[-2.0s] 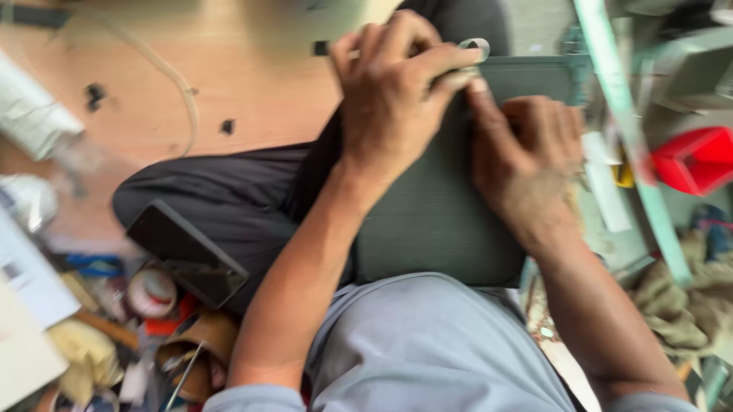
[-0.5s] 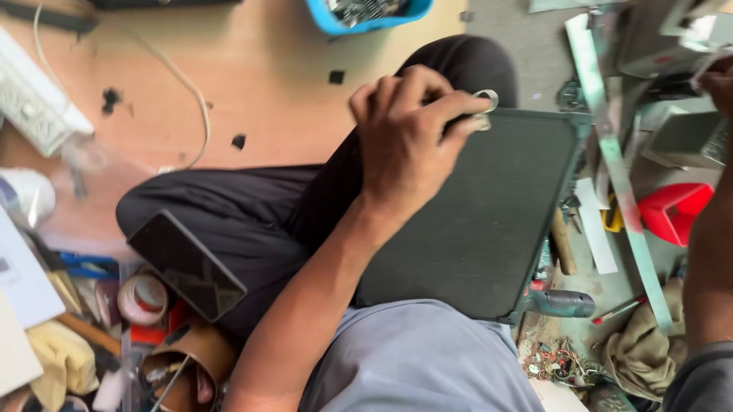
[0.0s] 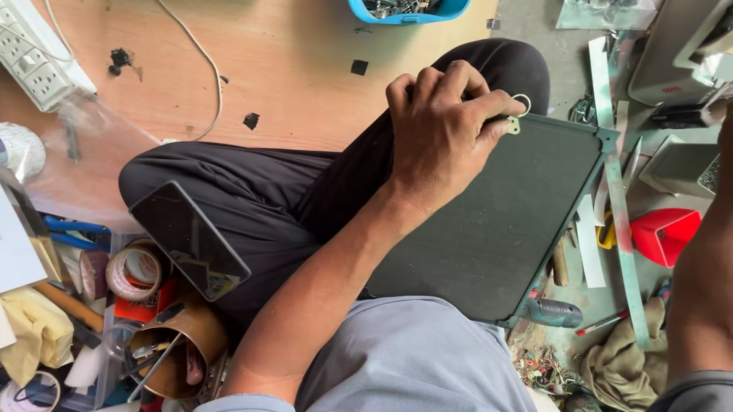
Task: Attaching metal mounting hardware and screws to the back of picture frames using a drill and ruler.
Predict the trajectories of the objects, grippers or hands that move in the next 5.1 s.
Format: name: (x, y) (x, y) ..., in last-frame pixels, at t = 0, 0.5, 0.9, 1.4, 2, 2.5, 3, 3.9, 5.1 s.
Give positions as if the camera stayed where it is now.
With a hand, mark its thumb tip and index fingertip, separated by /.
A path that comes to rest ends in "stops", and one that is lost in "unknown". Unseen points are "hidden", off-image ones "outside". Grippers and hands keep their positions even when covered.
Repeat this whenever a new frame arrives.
black-backed picture frame: (493, 217) (493, 215) (472, 218) (467, 228) (471, 228) (473, 227) (474, 228) (483, 217) (494, 219)
wooden-handled hammer: (559, 261) (559, 261) (559, 261) (559, 261) hidden hidden hidden hidden (589, 222)

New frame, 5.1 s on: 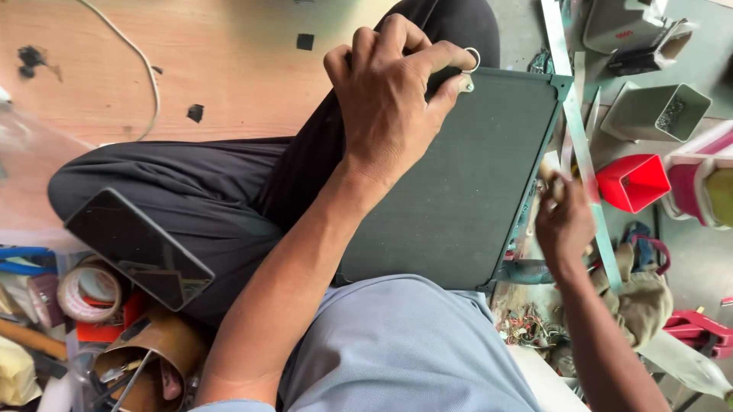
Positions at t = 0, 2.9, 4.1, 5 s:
black-backed picture frame: (452, 181) (428, 195) (441, 163) (438, 177)
metal ring hanger: (467, 73) (460, 81) (450, 53) (470, 52)
teal cordless drill: (521, 272) hidden (533, 260) (533, 260)
wooden-handled hammer: (550, 177) (537, 199) stops
left hand: (465, 81)/(465, 62) (449, 71)/(461, 64) (427, 78)/(432, 42) (440, 105)/(447, 42)

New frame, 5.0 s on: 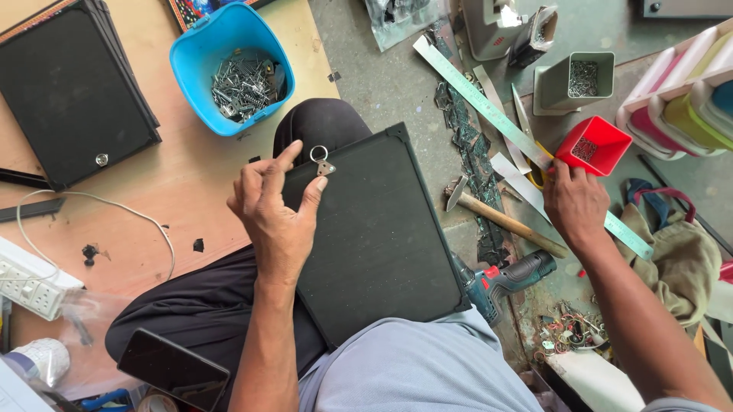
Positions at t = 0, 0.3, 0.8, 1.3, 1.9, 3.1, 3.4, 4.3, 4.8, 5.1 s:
black-backed picture frame: (361, 235) (346, 214) (346, 214) (346, 214) (346, 214) (327, 215) (328, 213) (319, 218) (310, 213) (318, 215)
metal ring hanger: (322, 161) (322, 161) (322, 161) (322, 161) (322, 161) (298, 144) (290, 144) (274, 146) (254, 139) (267, 139)
long steel ruler: (533, 149) (562, 145) (563, 168) stops
left hand: (326, 185)/(299, 148) (381, 230)/(362, 197) unknown
right hand: (548, 180)/(557, 165) (579, 167)/(587, 176) (439, 250)/(430, 218) (454, 262)/(452, 247) (460, 286)/(448, 259) (521, 217)/(522, 209) (517, 234)/(520, 229) (582, 311)/(581, 309) (509, 179)/(509, 169) (503, 188)/(512, 183)

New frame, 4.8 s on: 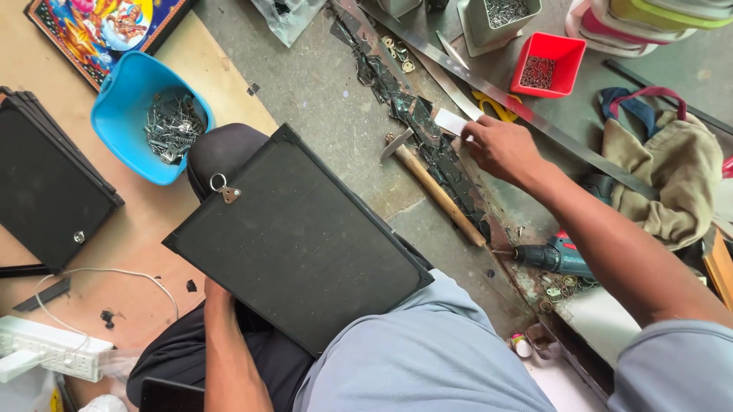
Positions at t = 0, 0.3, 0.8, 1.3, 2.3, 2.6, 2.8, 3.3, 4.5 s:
black-backed picture frame: (300, 238) (311, 237) (285, 255) (281, 276) (319, 281) (307, 280) (318, 280) (331, 254) (353, 243)
metal ring hanger: (225, 189) (240, 183) (219, 190) (234, 190) (271, 179) (265, 187) (267, 181) (273, 168) (299, 164)
wooden-handled hammer: (432, 187) (432, 187) (432, 187) (432, 187) (432, 187) hidden hidden hidden (381, 178)
left hand: (234, 247)/(233, 240) (243, 252)/(236, 253) (210, 219)/(147, 215) (249, 216)/(210, 190) (262, 216)/(216, 189) (245, 226)/(204, 206) (243, 225)/(228, 214) (244, 223)/(237, 215) (242, 217)/(237, 216)
right hand: (470, 148)/(467, 138) (467, 158)/(475, 151) (423, 125)/(423, 106) (240, 194)/(236, 185) (261, 196)/(256, 191) (248, 207)/(230, 206) (251, 219)/(227, 215) (403, 136)/(401, 111) (387, 217)/(399, 189)

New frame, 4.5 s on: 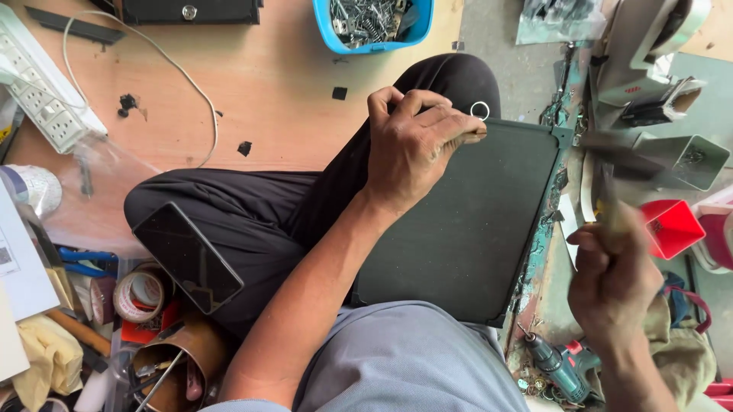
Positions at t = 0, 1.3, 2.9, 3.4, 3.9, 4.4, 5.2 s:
black-backed picture frame: (464, 217) (457, 218) (417, 199) (478, 209) (488, 206) (485, 199) (475, 211)
metal ring hanger: (478, 119) (475, 116) (439, 107) (492, 120) (509, 115) (501, 102) (505, 104)
wooden-handled hammer: (614, 200) (526, 174) (549, 244) stops
right hand: (606, 235)/(635, 222) (570, 226)/(567, 193) (612, 161)/(612, 155) (684, 95)/(678, 94) (702, 90)/(696, 91) (715, 74)/(686, 76) (482, 103)/(490, 100)

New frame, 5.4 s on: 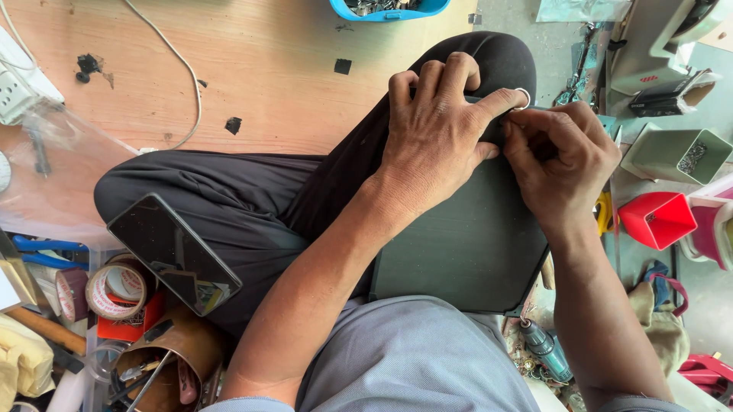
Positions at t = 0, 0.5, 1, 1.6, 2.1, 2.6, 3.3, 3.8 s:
black-backed picture frame: (475, 215) (474, 212) (487, 209) (484, 209) (475, 224) (537, 221) (490, 340) (491, 194)
metal ring hanger: (518, 105) (520, 98) (511, 109) (507, 106) (506, 117) (557, 160) (530, 120) (514, 95)
wooden-handled hammer: (547, 272) (547, 272) (547, 272) (645, 187) (600, 199) (619, 302) (653, 211) (653, 211)
left hand: (494, 153)/(520, 94) (489, 156)/(521, 96) (490, 158)/(523, 93) (484, 158)/(516, 102) (480, 159)/(516, 103) (538, 201)/(586, 168) (559, 266)/(627, 261) (493, 134)/(517, 83)
right hand: (509, 122)/(519, 119) (508, 125)/(516, 118) (625, 177)/(626, 171) (598, 219)/(611, 195) (593, 197)/(608, 165) (552, 245)/(568, 229) (531, 340)/(539, 292) (578, 338)/(551, 311)

